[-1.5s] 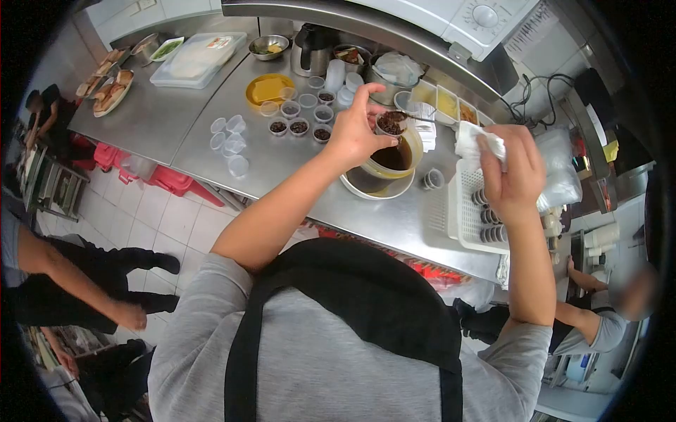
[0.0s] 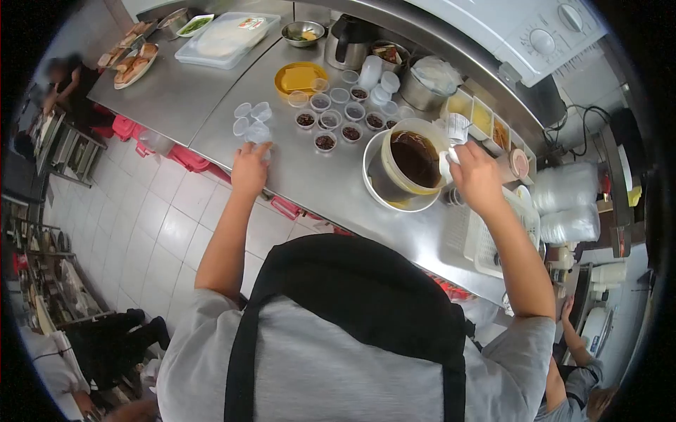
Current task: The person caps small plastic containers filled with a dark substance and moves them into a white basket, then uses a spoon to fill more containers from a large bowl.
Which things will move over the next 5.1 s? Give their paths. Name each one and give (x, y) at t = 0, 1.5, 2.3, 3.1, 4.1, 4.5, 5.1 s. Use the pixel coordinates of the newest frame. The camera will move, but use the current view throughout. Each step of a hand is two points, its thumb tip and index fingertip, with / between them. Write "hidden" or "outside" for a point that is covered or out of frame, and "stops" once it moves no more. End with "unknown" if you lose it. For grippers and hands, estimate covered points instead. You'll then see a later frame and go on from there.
long metal spoon with white napkin around the handle: (435, 158) (478, 145) (482, 133) (427, 156) (446, 163) (485, 139) (480, 155)
small clear plastic cup with hinged lid: (261, 152) (428, 142) (359, 123) (298, 144) stops
small clear plastic cup with hinged lid: (261, 112) (261, 112) (261, 112) (256, 108) (380, 117) (431, 139) (430, 142)
left hand: (267, 164)/(271, 141) (430, 160)/(424, 102) (366, 143)/(349, 90) (258, 116)/(254, 112) (384, 137)/(380, 87) (431, 159)/(434, 106) (434, 164)/(432, 107)
right hand: (454, 165)/(458, 155) (528, 164)/(536, 157) (546, 171)/(552, 166) (453, 152)/(460, 145) (493, 163)/(488, 166) (545, 138)/(540, 142) (520, 185)/(530, 181)

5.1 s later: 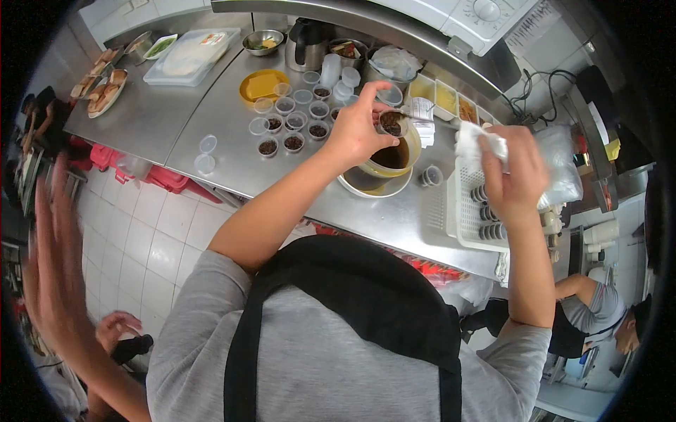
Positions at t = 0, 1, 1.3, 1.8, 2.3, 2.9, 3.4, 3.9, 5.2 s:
long metal spoon with white napkin around the handle: (433, 121) (411, 141) (414, 148) (432, 158) (429, 158) (433, 160) (428, 164) (421, 161) (408, 153)
small clear plastic cup with hinged lid: (390, 123) (268, 135) (245, 140) stops
small clear plastic cup with hinged lid: (205, 164) hidden hidden (270, 204) (301, 178) (311, 186) (298, 179) (303, 193) (318, 111)
left hand: (396, 143)/(387, 90) (284, 142)/(268, 117) (232, 158)/(215, 141) (275, 194)/(257, 182) (297, 171)/(281, 163) (307, 175)/(286, 166) (295, 172)/(279, 167) (303, 188)/(291, 177) (333, 131)/(328, 82)
right hand: (479, 142)/(488, 136) (427, 145)/(430, 133) (430, 156)/(434, 147) (436, 173)/(437, 165) (434, 171)/(434, 164) (438, 170)/(437, 166) (433, 170)/(438, 163) (427, 164)/(434, 159) (438, 141)/(439, 146)

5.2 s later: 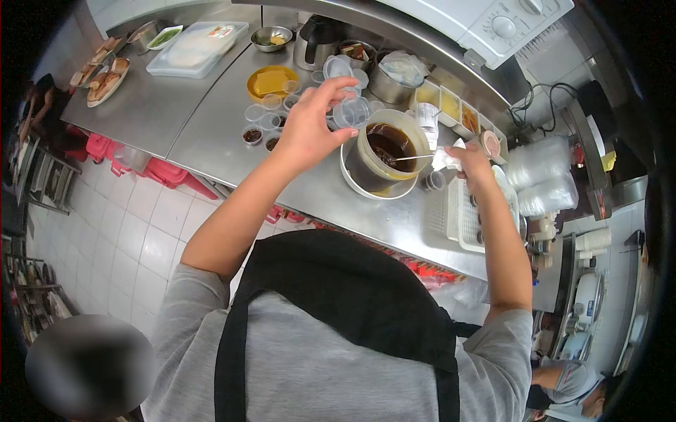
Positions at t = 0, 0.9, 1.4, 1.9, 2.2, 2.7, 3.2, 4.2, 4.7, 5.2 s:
long metal spoon with white napkin around the handle: (417, 157) (446, 127) (440, 136) (416, 133) (408, 134) (410, 135) (407, 133) (402, 131) stops
small clear plastic cup with hinged lid: (351, 112) (399, 130) (397, 131) (329, 124) (265, 168) (274, 203) (290, 213) (286, 177) stops
left hand: (353, 132)/(353, 84) (405, 145)/(394, 91) (403, 148)/(389, 95) (335, 142)/(322, 85) (271, 184)/(251, 131) (280, 219)/(257, 170) (295, 226)/(271, 163) (287, 177)/(284, 168) (289, 179)/(285, 171) (255, 145)/(237, 114)
right hand: (447, 147)/(447, 152) (497, 127)/(503, 133) (483, 156)/(491, 149) (444, 135)/(455, 133) (420, 126)/(430, 116) (419, 125)/(426, 104) (383, 153)/(385, 131) (292, 179)/(299, 172) (295, 178)/(301, 172) (287, 153)/(296, 149)

